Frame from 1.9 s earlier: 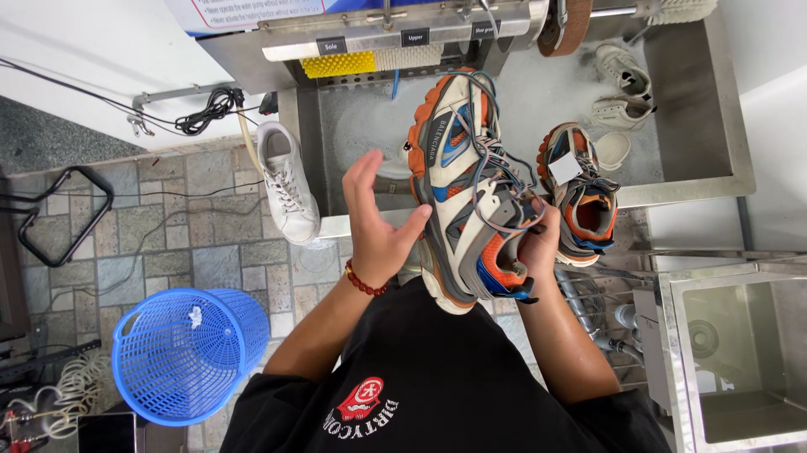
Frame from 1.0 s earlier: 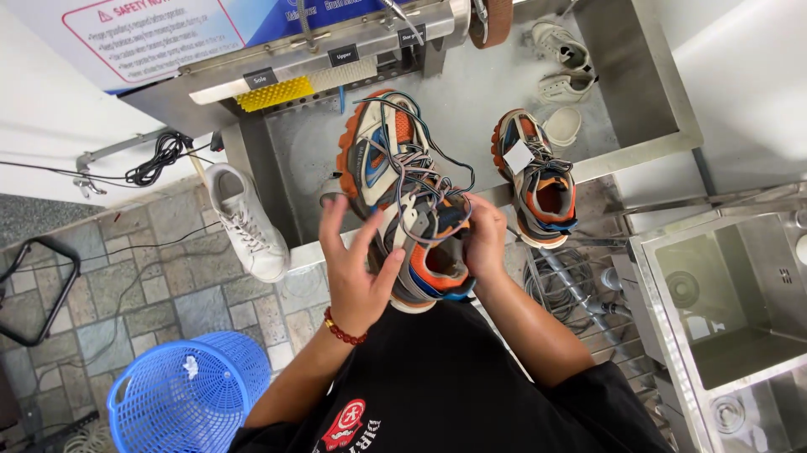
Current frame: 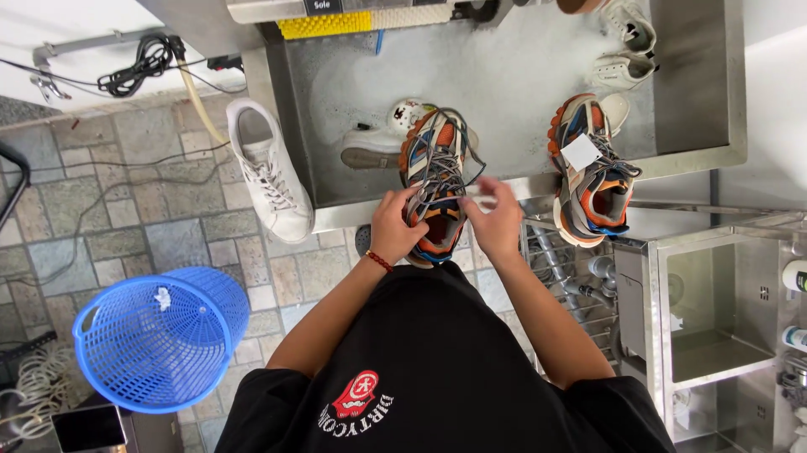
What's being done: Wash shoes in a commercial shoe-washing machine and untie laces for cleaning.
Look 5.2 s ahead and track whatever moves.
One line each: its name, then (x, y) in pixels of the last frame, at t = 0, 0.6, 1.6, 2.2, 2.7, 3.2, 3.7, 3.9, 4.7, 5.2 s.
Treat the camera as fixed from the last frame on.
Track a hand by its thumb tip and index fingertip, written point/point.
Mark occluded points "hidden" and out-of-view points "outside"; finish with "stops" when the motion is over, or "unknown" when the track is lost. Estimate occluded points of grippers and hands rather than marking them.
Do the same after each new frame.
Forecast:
orange, white and blue chunky sneaker: (436, 185) (440, 184) (437, 184) (439, 190) (441, 198) (440, 201) (445, 194) (452, 198) (436, 194) (430, 199)
left hand: (421, 224)/(414, 192) (414, 219)/(430, 192) (403, 220)/(427, 192) (431, 217)/(421, 196) (420, 215)/(422, 200) (418, 213)/(417, 206) (422, 221)/(418, 219) (436, 234)/(422, 230) (425, 229)/(412, 229) (400, 214)/(387, 207)
right hand: (464, 198)/(480, 179) (447, 211)/(452, 205) (458, 201)/(450, 195) (444, 205)/(441, 202) (495, 186)/(488, 182) (469, 226)/(458, 199) (539, 182)/(536, 185) (514, 194)/(545, 170) (461, 234)/(496, 182) (499, 257)/(482, 210)

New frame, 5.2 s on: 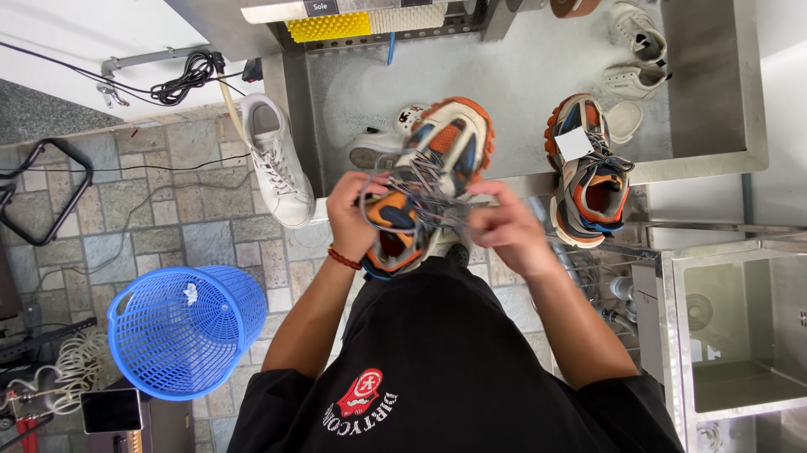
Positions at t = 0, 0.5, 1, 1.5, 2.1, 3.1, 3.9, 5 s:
orange, white and blue chunky sneaker: (426, 184) (361, 155) (401, 169) (402, 164) (413, 177) (434, 192) (431, 164) (419, 158)
left hand: (398, 197)/(385, 189) (342, 190)/(327, 191) (380, 209)/(368, 211) (387, 206)/(379, 208) (386, 206)/(385, 208) (407, 223)/(407, 224) (410, 203)/(410, 202) (398, 199)/(394, 204)
right hand: (489, 237)/(473, 193) (538, 185)/(547, 170) (421, 229)/(424, 221) (428, 227)/(425, 205) (477, 201)/(474, 181) (557, 145)/(570, 163) (481, 255)/(461, 260) (422, 198)/(420, 183)

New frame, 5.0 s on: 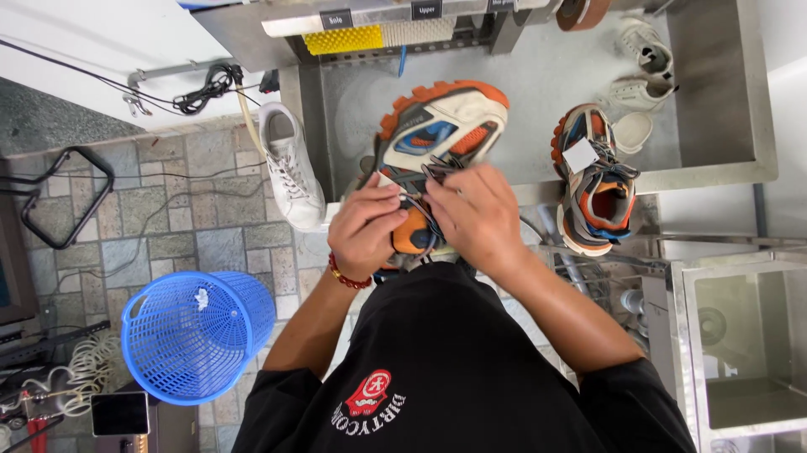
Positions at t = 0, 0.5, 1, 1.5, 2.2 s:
orange, white and blue chunky sneaker: (429, 166) (432, 184) (431, 192) (428, 201) (426, 223)
left hand: (407, 205)/(403, 210) (415, 219)/(413, 223) (422, 225)/(425, 225) (421, 227)/(428, 228) (418, 254)/(424, 251)
right hand: (430, 204)/(429, 189) (469, 221)/(474, 220) (437, 221)/(437, 212) (449, 209)/(455, 201) (428, 240)/(444, 244)

